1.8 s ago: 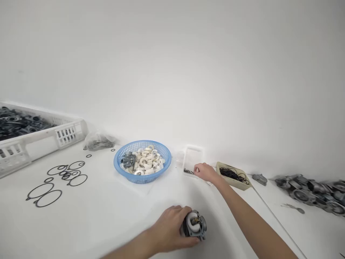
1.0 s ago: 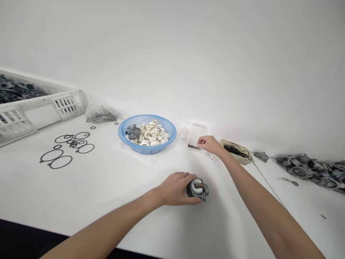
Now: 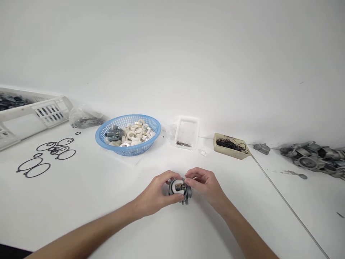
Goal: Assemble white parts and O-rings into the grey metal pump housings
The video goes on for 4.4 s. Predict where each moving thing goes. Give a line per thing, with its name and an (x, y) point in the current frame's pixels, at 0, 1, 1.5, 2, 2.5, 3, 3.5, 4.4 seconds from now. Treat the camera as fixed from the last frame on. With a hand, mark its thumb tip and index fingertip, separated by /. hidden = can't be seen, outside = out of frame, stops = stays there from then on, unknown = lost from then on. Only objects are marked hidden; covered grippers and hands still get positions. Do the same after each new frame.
left hand: (183, 196)/(183, 183) (183, 195)/(183, 182) (184, 195)/(183, 183) (183, 195)/(183, 182) (183, 196)/(183, 181) (180, 202)/(182, 182) stops
right hand: (185, 178)/(185, 179) (187, 177)/(183, 181) (188, 179)/(183, 178) (190, 180)/(183, 173) (190, 183)/(183, 175) (194, 194)/(182, 182) (191, 194)/(180, 179) (191, 193)/(179, 178)

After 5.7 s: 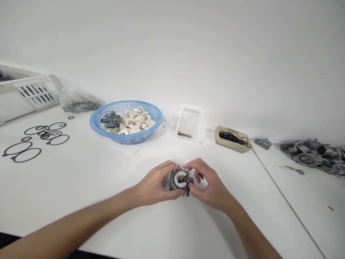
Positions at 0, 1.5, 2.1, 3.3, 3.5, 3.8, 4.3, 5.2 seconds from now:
grey metal pump housing: (111, 120) (111, 120) (111, 120) (48, 130) (57, 137) (65, 138) (64, 142) (64, 140)
left hand: (181, 192)/(186, 173) (180, 192)/(185, 175) (120, 114)/(117, 104) (56, 128)/(37, 123) (60, 135)/(49, 134) (74, 140)/(64, 134) (76, 149)/(58, 139) (77, 144)/(66, 122)
right hand: (192, 185)/(183, 170) (192, 186)/(181, 171) (178, 195)/(173, 171) (177, 196)/(173, 173) (176, 195)/(173, 172) (177, 196)/(173, 173) (177, 196)/(173, 172) (177, 192)/(176, 176)

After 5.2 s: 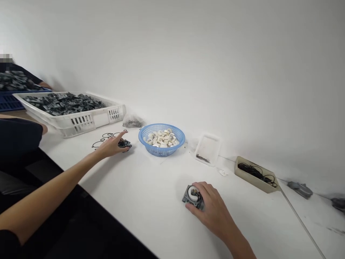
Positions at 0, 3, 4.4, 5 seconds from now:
grey metal pump housing with white insert: (194, 197) outside stops
grey metal pump housing: (125, 144) (126, 147) (125, 150) (195, 184)
left hand: (130, 148)/(128, 133) (120, 143)/(119, 141) (113, 141)/(116, 139) (117, 143)/(116, 139)
right hand: (191, 203)/(192, 189) outside (121, 157)/(128, 147) (201, 196)/(191, 180)

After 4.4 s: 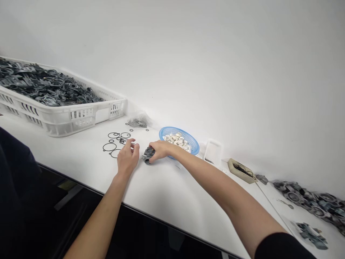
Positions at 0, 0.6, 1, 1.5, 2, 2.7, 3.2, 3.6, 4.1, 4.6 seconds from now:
grey metal pump housing: (149, 154) (219, 183) (225, 192) (221, 192) (217, 195) hidden hidden hidden (220, 194) (222, 194)
white horseshoe-shaped plastic part: hidden hidden hidden hidden hidden hidden (179, 140) (187, 140) (217, 170) (225, 189)
left hand: (137, 145)/(137, 141) (140, 146)/(136, 142) (151, 147)/(154, 138) (220, 205)/(218, 182) (215, 202)/(211, 192) (213, 195)/(209, 193) unknown
right hand: (150, 163)/(151, 151) (228, 192)/(215, 180) (236, 192)/(221, 188) (233, 166)/(225, 161) (225, 162)/(220, 161) (190, 143)/(184, 142) (182, 140)/(179, 139) (189, 141)/(182, 140) (220, 168)/(211, 168) (229, 185)/(220, 184)

